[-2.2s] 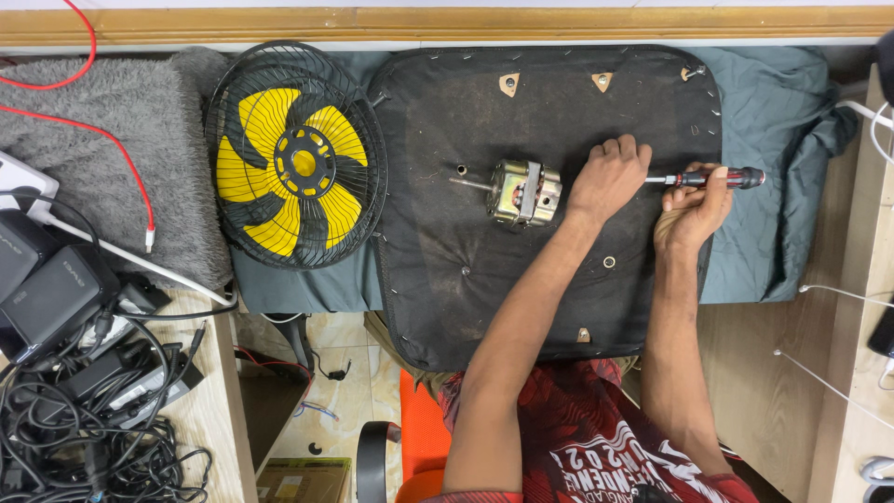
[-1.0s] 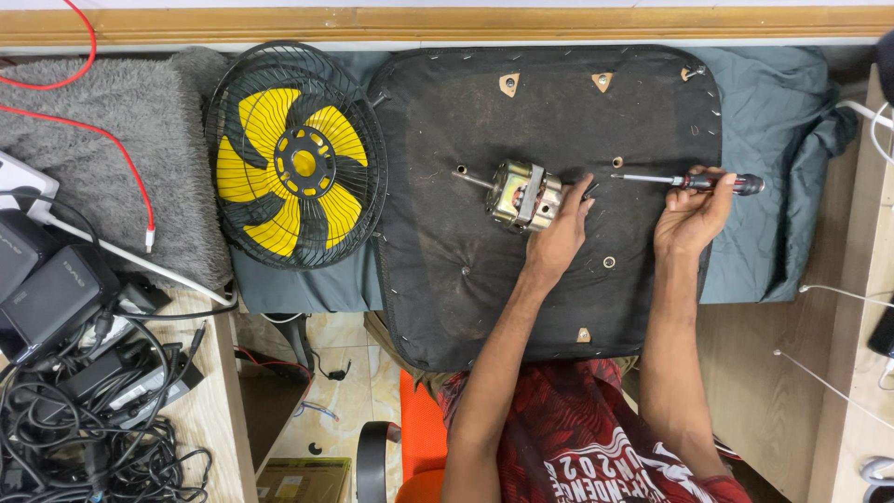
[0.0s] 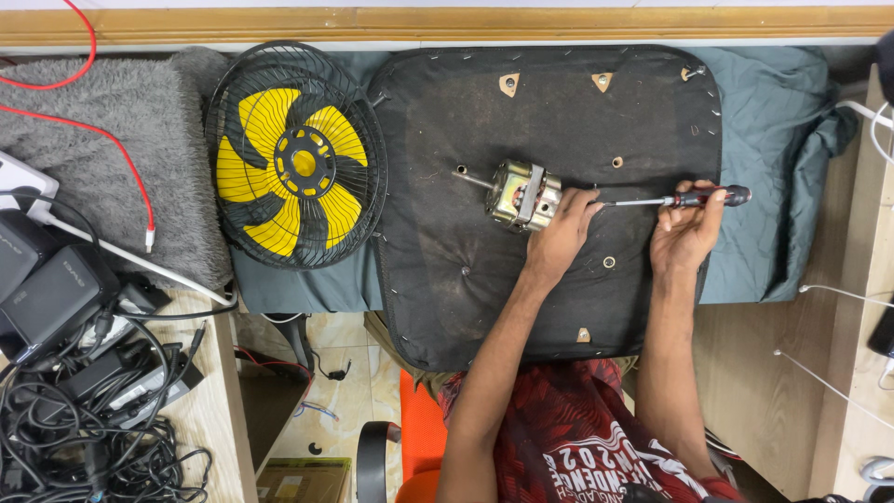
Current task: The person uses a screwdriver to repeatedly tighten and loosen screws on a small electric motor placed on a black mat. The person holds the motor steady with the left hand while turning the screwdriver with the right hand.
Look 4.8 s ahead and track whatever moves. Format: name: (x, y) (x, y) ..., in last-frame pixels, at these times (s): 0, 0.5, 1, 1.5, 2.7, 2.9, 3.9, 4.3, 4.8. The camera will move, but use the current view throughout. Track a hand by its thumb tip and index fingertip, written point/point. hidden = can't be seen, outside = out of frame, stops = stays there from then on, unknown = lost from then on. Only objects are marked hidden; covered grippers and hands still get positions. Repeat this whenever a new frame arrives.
screwdriver with red and black handle: (684, 200) (860, 227) (807, 210) (793, 192) (690, 210) (691, 205) stops
left hand: (601, 206)/(594, 193) (600, 205)/(595, 194) (601, 206)/(596, 192) (598, 205)/(598, 190) (603, 208)/(599, 197) (604, 205)/(605, 192) (619, 202)/(609, 189) stops
right hand: (726, 194)/(701, 187) (863, 236)/(879, 231) (801, 209)/(821, 204) (820, 215)/(835, 198) (739, 203)/(710, 193) (715, 201)/(712, 188) (730, 207)/(726, 187) stops

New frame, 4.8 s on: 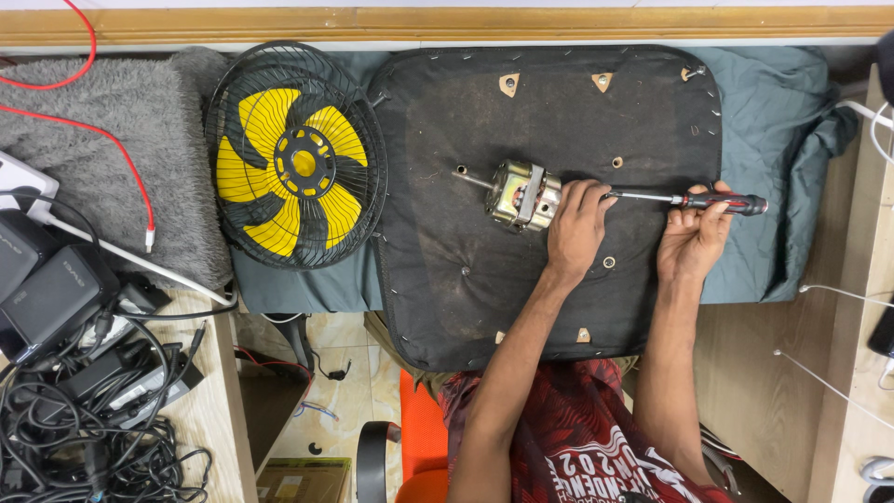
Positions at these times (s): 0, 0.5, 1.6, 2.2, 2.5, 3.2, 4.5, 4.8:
screwdriver with red and black handle: (694, 200) (691, 197) (706, 207) (706, 207) (718, 190) (715, 173) (712, 158) (707, 164)
left hand: (615, 199)/(606, 188) (607, 201)/(602, 187) (635, 182)/(648, 161) (624, 166)/(625, 151) (622, 177)/(630, 159) (625, 171)/(631, 149) (625, 168)/(616, 157) (625, 169)/(617, 156)
right hand: (727, 204)/(720, 187) (724, 202)/(711, 193) (739, 205)/(720, 194) (738, 205)/(720, 196) (757, 196)/(738, 185) (715, 174)/(739, 169) (680, 161)/(725, 136) (679, 155)/(708, 146)

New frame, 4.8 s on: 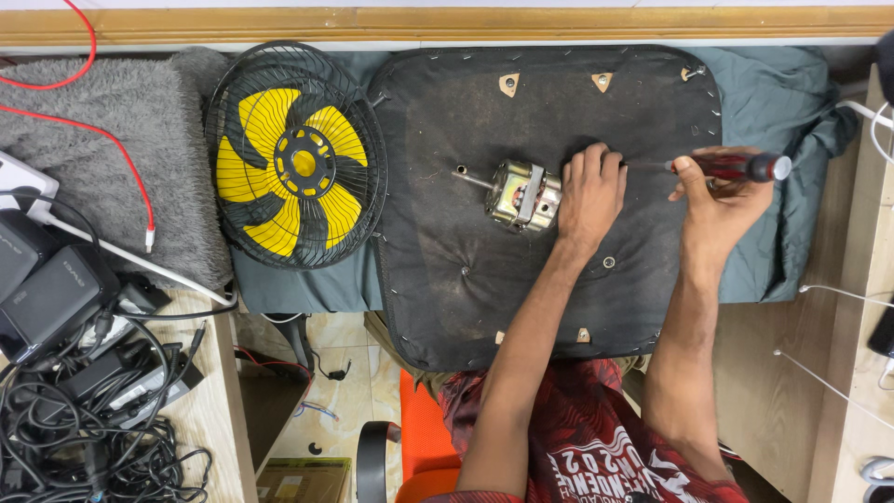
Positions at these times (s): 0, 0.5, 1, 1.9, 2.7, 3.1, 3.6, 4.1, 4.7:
left hand: (625, 169)/(617, 157) (622, 171)/(616, 157) (622, 171)/(616, 157) (621, 169)/(617, 157) (622, 168)/(616, 157) (620, 168)/(616, 158) (633, 175)/(615, 138) stops
right hand: (679, 155)/(708, 147) (688, 165)/(726, 146) (693, 172)/(720, 152) (691, 167)/(730, 159) (693, 177)/(731, 152) (687, 171)/(710, 156) (684, 178)/(734, 156) (690, 179)/(715, 156) (688, 187)/(727, 163)

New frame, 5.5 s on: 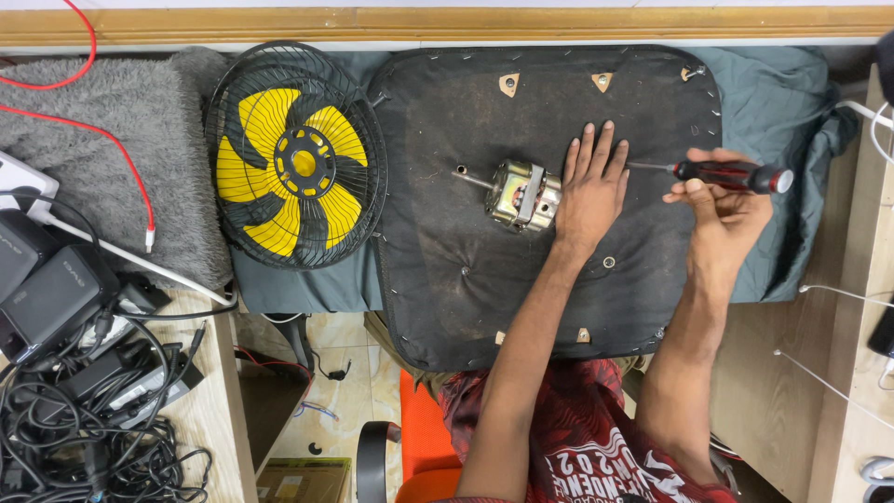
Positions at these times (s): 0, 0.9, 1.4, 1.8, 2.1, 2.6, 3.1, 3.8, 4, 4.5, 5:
right hand: (689, 175)/(712, 155) (689, 176)/(725, 170) (691, 188)/(736, 161) (689, 186)/(719, 163) (692, 192)/(730, 171) (692, 185)/(735, 151) (687, 170)/(723, 151) (693, 182)/(745, 157) (682, 174)/(719, 156) (687, 170)/(737, 157) (677, 176)/(717, 154)

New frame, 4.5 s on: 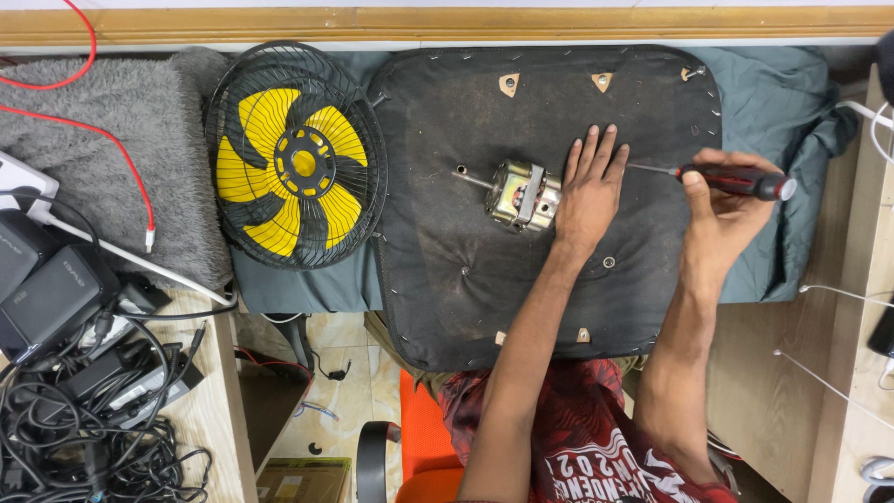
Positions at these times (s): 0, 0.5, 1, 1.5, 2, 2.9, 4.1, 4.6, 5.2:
right hand: (686, 170)/(736, 156) (676, 176)/(717, 154) (686, 173)/(739, 161) (690, 171)/(730, 155) (681, 170)/(716, 152) (679, 185)/(730, 155) (674, 155)/(710, 137) (678, 173)/(723, 146) (698, 169)/(690, 172)

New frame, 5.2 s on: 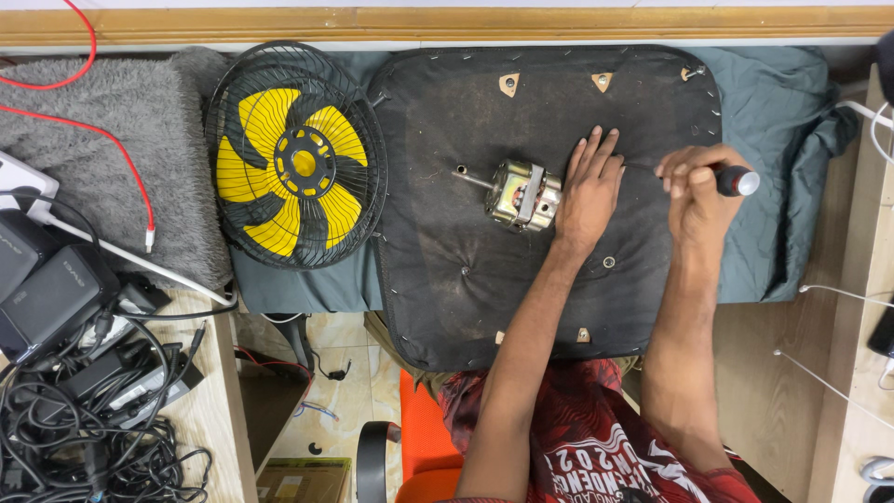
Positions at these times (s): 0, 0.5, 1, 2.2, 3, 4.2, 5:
screwdriver with red and black handle: (694, 175) (700, 166) (698, 165) (705, 160) (713, 162) (701, 164) (712, 161)
right hand: (698, 167)/(689, 171) (672, 163)/(702, 150) (671, 175)/(709, 149) (677, 162)/(716, 143) (690, 164)/(740, 143) (673, 167)/(704, 144) (675, 162)/(730, 137)

